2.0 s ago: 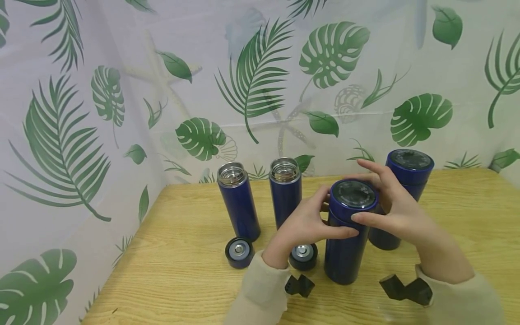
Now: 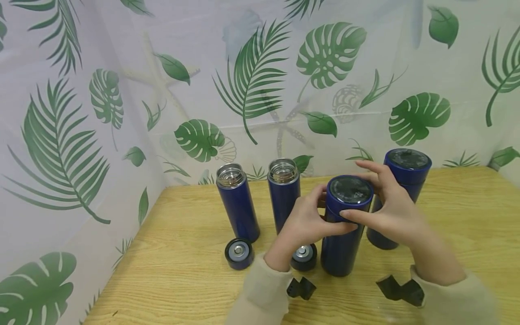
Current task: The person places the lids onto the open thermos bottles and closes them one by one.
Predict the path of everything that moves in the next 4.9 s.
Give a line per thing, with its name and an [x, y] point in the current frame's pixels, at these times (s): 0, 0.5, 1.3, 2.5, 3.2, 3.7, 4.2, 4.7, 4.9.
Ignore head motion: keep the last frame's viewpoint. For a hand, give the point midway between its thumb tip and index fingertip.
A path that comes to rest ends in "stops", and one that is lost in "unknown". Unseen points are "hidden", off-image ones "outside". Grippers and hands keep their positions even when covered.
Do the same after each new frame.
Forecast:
blue thermos bottle: [342, 244] [338, 240] [339, 245] [347, 250] [344, 248] [343, 249] [342, 250] [343, 243] [341, 232]
blue thermos lid with black top: [349, 196] [349, 194] [349, 193] [355, 199] [352, 198] [350, 199] [349, 200] [348, 195] [345, 185]
left hand: [348, 203] [345, 199] [347, 200] [352, 206] [349, 207] [350, 208] [346, 206] [334, 203] [330, 201]

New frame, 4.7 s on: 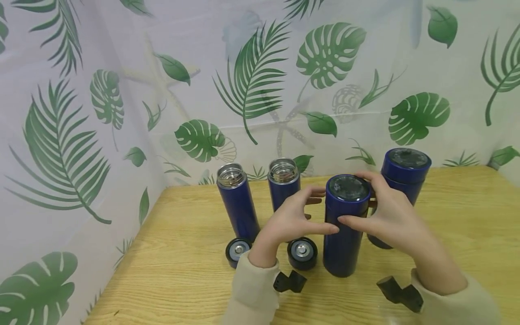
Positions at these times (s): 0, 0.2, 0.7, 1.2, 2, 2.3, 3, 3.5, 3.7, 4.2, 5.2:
blue thermos bottle: [343, 242] [341, 231] [339, 220] [338, 215] [334, 212] stops
blue thermos lid with black top: [348, 194] [345, 184] [344, 174] [343, 170] stops
left hand: [334, 203] [330, 200] [328, 199] [328, 199] [330, 201] [323, 206] [308, 217] [303, 223] stops
right hand: [347, 192] [348, 185] [348, 176] [348, 171] [359, 179] [349, 185] [325, 201] [318, 207] [315, 209] [309, 218] [301, 227]

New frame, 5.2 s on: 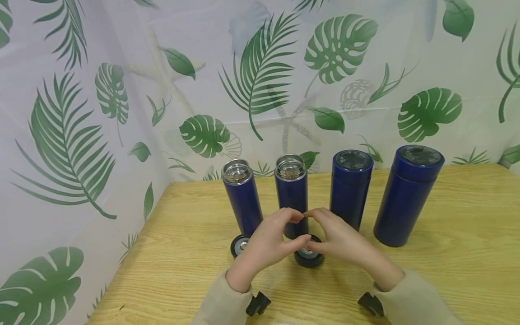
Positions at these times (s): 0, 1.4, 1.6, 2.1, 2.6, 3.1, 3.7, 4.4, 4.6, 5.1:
blue thermos lid with black top: [309, 253] [305, 251] [305, 252] [305, 255] [305, 260] [308, 260] [309, 242] [323, 221] [327, 217] [332, 210]
left hand: [311, 221] [312, 223] [312, 223] [313, 223] [312, 224] [312, 223] [310, 220] [294, 197] [287, 190] [286, 175]
right hand: [307, 224] [300, 242] [300, 244] [304, 247] [309, 253] [312, 251] [312, 234] [324, 216] [325, 210] [331, 204]

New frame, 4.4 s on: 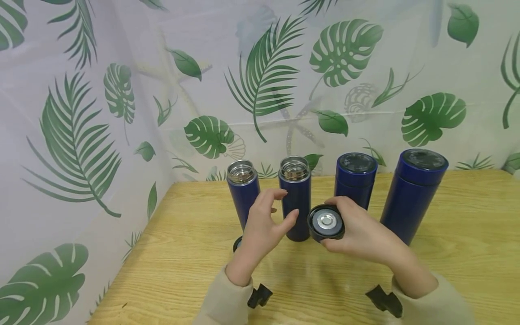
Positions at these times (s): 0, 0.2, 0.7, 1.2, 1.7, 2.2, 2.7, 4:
blue thermos bottle: [297, 199] [297, 199] [297, 199] [297, 199] [296, 199] [297, 204] [302, 217] [319, 236]
blue thermos lid with black top: [327, 223] [330, 219] [336, 212] [338, 210] [339, 208] [341, 207] [346, 205] [362, 199]
left hand: [298, 199] [290, 191] [290, 177] [296, 178] [300, 182] [301, 187] [307, 196] [324, 213]
right hand: [327, 218] [328, 213] [334, 206] [337, 204] [338, 203] [338, 202] [341, 200] [353, 196]

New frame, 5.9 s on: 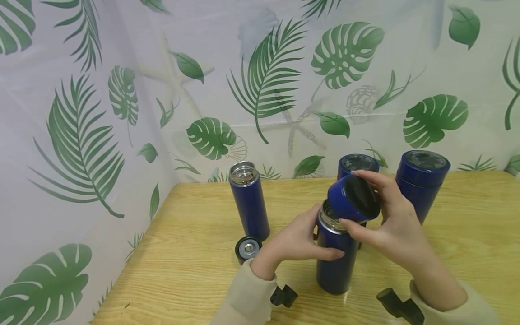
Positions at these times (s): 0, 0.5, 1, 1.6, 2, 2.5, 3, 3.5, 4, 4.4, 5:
blue thermos lid with black top: [353, 199] [350, 202] [347, 203] [343, 206] [344, 205] [342, 210] stops
right hand: [351, 197] [346, 203] [343, 205] [339, 206] [339, 204] [337, 209] [342, 202] stops

